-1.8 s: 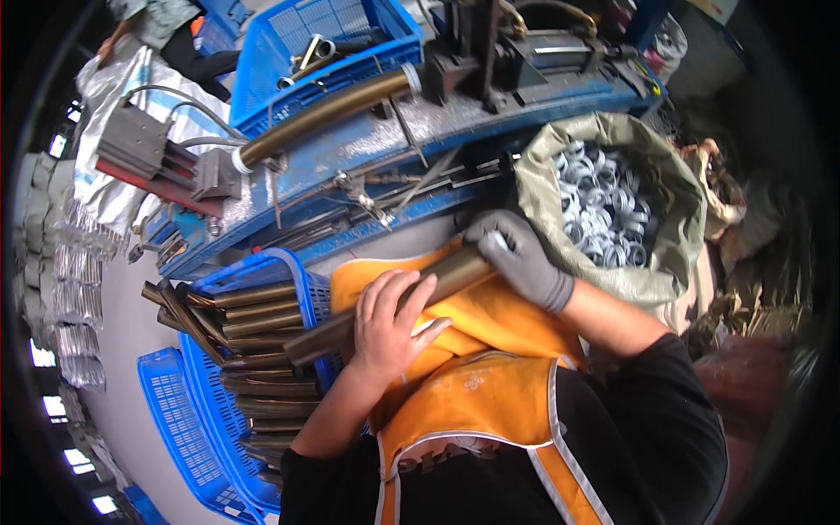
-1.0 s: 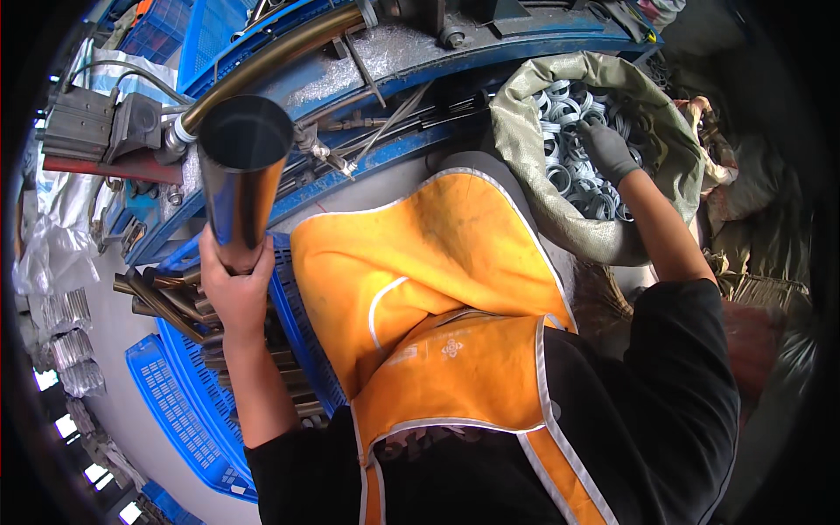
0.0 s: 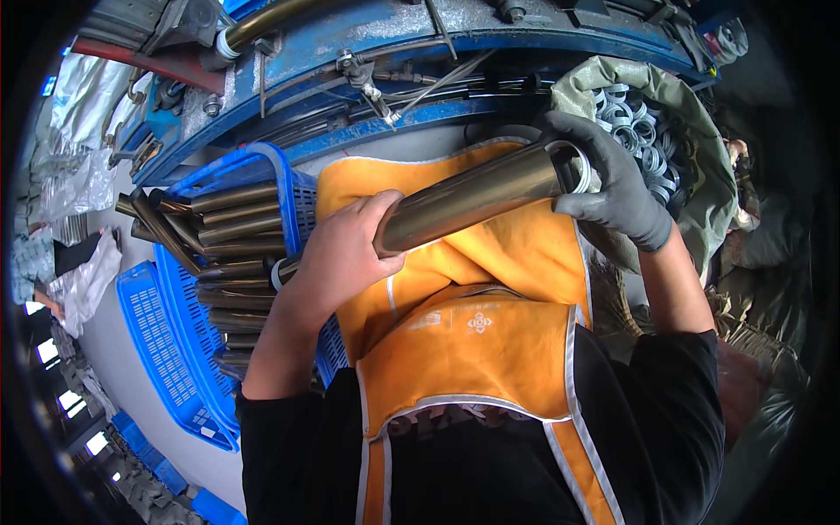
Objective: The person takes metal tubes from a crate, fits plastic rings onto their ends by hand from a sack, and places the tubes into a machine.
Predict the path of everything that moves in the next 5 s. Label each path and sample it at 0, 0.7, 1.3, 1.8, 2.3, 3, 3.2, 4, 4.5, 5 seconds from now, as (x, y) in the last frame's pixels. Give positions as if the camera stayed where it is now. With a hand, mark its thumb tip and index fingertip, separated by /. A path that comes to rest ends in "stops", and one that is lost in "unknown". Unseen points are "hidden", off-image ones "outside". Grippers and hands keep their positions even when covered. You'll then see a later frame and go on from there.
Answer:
bronze metal tube: (420, 219) (439, 229) (357, 166) (287, 48) outside (270, 12) (276, 17) stops
bronze metal tube: hidden hidden hidden hidden hidden hidden hidden (241, 259) (404, 223) (418, 232)
pale grey plastic ring: (277, 274) (296, 278) (215, 215) (161, 158) (159, 73) (221, 51) (226, 45) stops
pale grey plastic ring: (571, 168) (547, 174) (477, 134) (445, 17) outside outside outside outside hidden hidden
pale grey plastic ring: hidden hidden hidden hidden hidden hidden hidden hidden (546, 159) (524, 182)
left hand: (399, 251)/(396, 197) (421, 252)/(414, 208) (326, 200)/(325, 134) (280, 105)/(269, 36) (305, 2)/outside (321, 47)/(305, 1) (243, 220)/(236, 199) (256, 265)/(235, 245) (417, 246)/(408, 188) (426, 253)/(418, 204)
right hand: (553, 208)/(548, 120) (553, 177)/(535, 165) (615, 176)/(604, 158) (634, 173)/(640, 170) (619, 180)/(623, 175) (630, 168)/(630, 165) (627, 165)/(627, 160) (668, 146)/(661, 134) (554, 184)/(528, 123) (525, 182)/(509, 175)

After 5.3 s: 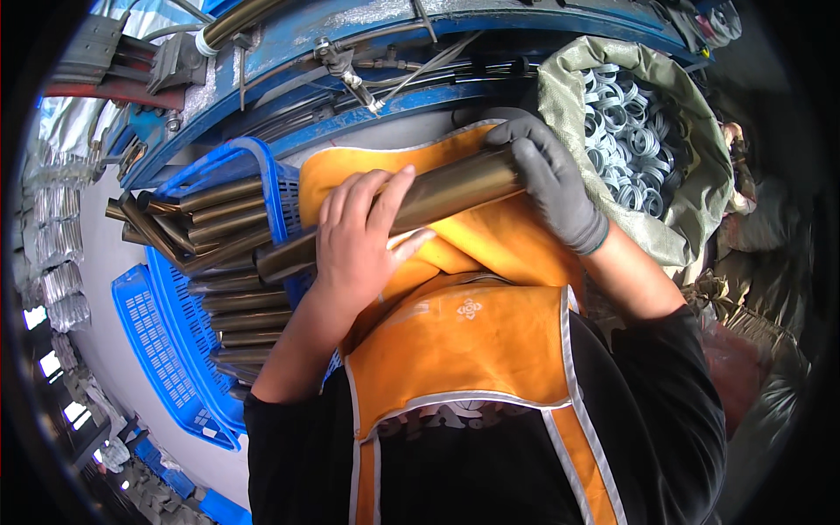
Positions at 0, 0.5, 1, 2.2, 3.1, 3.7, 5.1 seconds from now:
bronze metal tube: (400, 207) (248, 192) (302, 130) (422, 222) (336, 157) (283, 84) outside
pale grey plastic ring: (480, 147) (442, 121) hidden (289, 277) (225, 221) (158, 178) (203, 42)
pale grey plastic ring: hidden hidden hidden (543, 158) (466, 107) (426, 23) hidden
left hand: (421, 232)/(407, 178) (271, 219)/(240, 130) (293, 188)/(257, 139) (407, 247)/(400, 202) (316, 198)/(297, 151) (255, 130)/(234, 83) (235, 200)/(227, 193)
right hand: (510, 147)/(493, 144) (589, 108)/(586, 107) (605, 129)/(609, 134) (550, 154)/(528, 153) (611, 132)/(613, 128) (608, 155)/(612, 149) (610, 148)/(613, 137)

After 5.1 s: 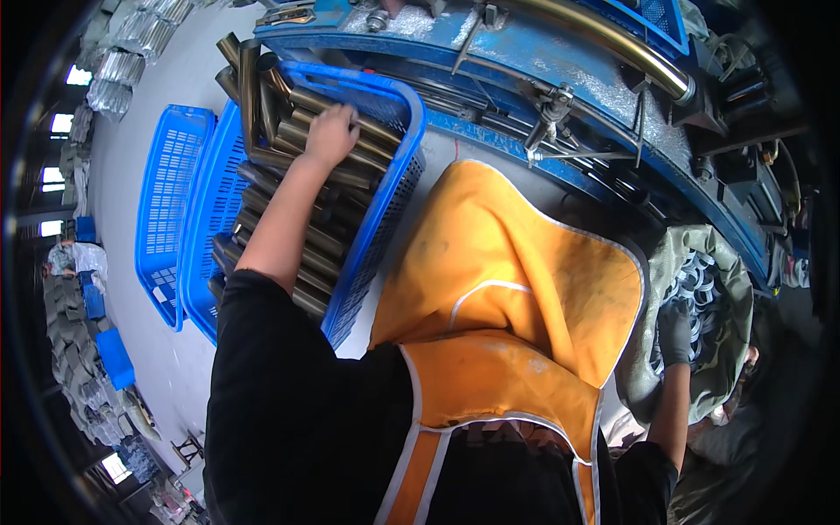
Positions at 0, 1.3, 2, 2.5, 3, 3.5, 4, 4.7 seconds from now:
bronze metal tube: (344, 131) (498, 265) (502, 234) (334, 86) (502, 170) (504, 263) (507, 272) (481, 219)
pale grey plastic ring: hidden (606, 297) (530, 212) (468, 156) (410, 184) (350, 216) (358, 225) (337, 159)
pale grey plastic ring: hidden hidden hidden hidden (691, 285) (628, 303) (619, 295) (599, 280)
left hand: (357, 129)/(355, 118) (529, 304)/(554, 253) (537, 339)/(570, 307) (489, 161)/(477, 70) (502, 219)/(519, 159) (500, 292)/(528, 242) (504, 297)/(528, 256) (484, 245)/(516, 206)
right hand: (662, 314)/(669, 307) (604, 320)/(623, 270) (658, 287)/(642, 270) (686, 290)/(695, 283) (719, 310)/(713, 291) (636, 341)/(660, 280) (647, 317)/(641, 295) (681, 285)/(689, 271)

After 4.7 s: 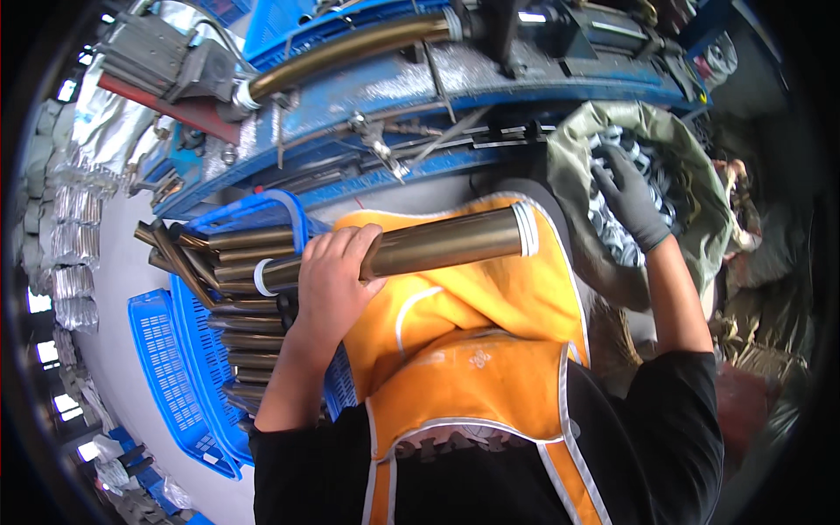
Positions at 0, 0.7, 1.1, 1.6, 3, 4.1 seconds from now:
bronze metal tube: (394, 252) (320, 195) (267, 116) (300, 37) (322, 65) (322, 65)
pale grey plastic ring: (261, 277) (208, 243) (173, 200) (192, 112) (247, 96) (247, 96)
pale grey plastic ring: (526, 228) (466, 151) (413, 50) outside (462, 26) (462, 26)
left hand: (380, 276)/(376, 232) (319, 220)/(306, 173) (272, 150)/(255, 104) (318, 62)/(315, 17) (291, 339)/(286, 313) (278, 341)/(277, 314)
right hand: (597, 174)/(598, 157) (621, 192)/(625, 193) (621, 193)/(625, 199) (622, 198)/(624, 198) (622, 195)/(627, 195) (616, 183)/(589, 179)

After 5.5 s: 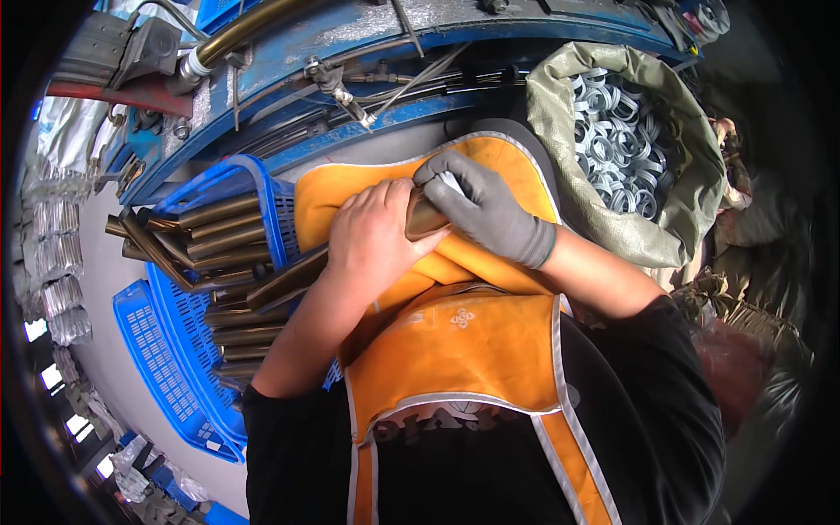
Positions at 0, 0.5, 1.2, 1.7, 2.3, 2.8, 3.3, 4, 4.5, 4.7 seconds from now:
bronze metal tube: (354, 243) (323, 185) (384, 176) (421, 228) (400, 209) (228, 71) (249, 4) (252, 19) stops
pale grey plastic ring: (448, 184) (495, 177) (247, 268) (287, 280) (262, 266) (129, 187) (157, 86) (182, 71) (201, 62) (201, 62)
pale grey plastic ring: hidden hidden (556, 126) (553, 162) (538, 160) (408, 1) outside outside stops
left hand: (436, 232)/(411, 188) (266, 208)/(316, 154) (353, 225)/(330, 173) (401, 270)/(386, 218) (378, 241)/(364, 196) (225, 120)/(205, 71) (271, 22)/outside (225, 218)/(217, 206) (266, 246)/(261, 225) (265, 255)/(249, 229)
right hand: (432, 187)/(430, 181) (560, 125)/(547, 116) (586, 126)/(564, 111) (553, 171)/(525, 151) (556, 137)/(530, 125) (614, 144)/(616, 145) (599, 151)/(615, 142) (620, 147)/(624, 135) (629, 139)/(635, 135) (631, 125)/(635, 116)

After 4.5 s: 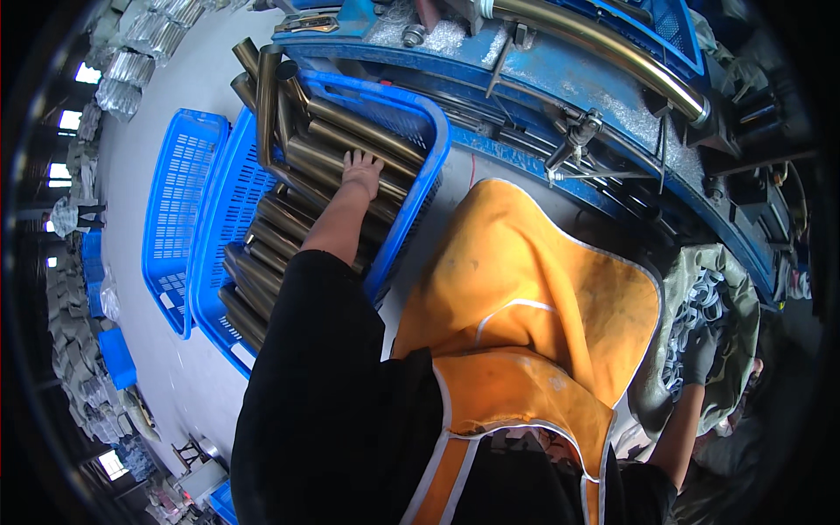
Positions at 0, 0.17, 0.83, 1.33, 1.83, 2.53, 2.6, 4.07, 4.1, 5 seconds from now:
bronze metal tube: (348, 171) (339, 176) (538, 286) (542, 301) (537, 300) (505, 167) (461, 157) (562, 308) (563, 308) (558, 119)
pale grey plastic ring: hidden hidden (648, 308) (635, 314) (629, 310) (625, 221) (598, 201) (428, 271) (428, 270) (397, 73)
pale grey plastic ring: hidden hidden hidden hidden hidden hidden hidden (662, 322) (663, 322) (674, 179)
left hand: (370, 185)/(378, 164) (365, 193)/(368, 160) (531, 307)/(563, 259) (532, 318)/(563, 277) (533, 313)/(560, 272) (537, 224)/(548, 134) (529, 195)/(527, 104) (532, 318)/(554, 277) (531, 318)/(553, 276) (514, 131)/(555, 75)
right hand: (694, 331)/(699, 331) (704, 324)/(710, 318) (649, 327)/(656, 273) (627, 320)/(623, 301) (625, 307)/(619, 301) (694, 323)/(700, 323) (690, 332)/(694, 334) (662, 324)/(655, 312) (663, 324)/(656, 312) (673, 322)/(680, 333)

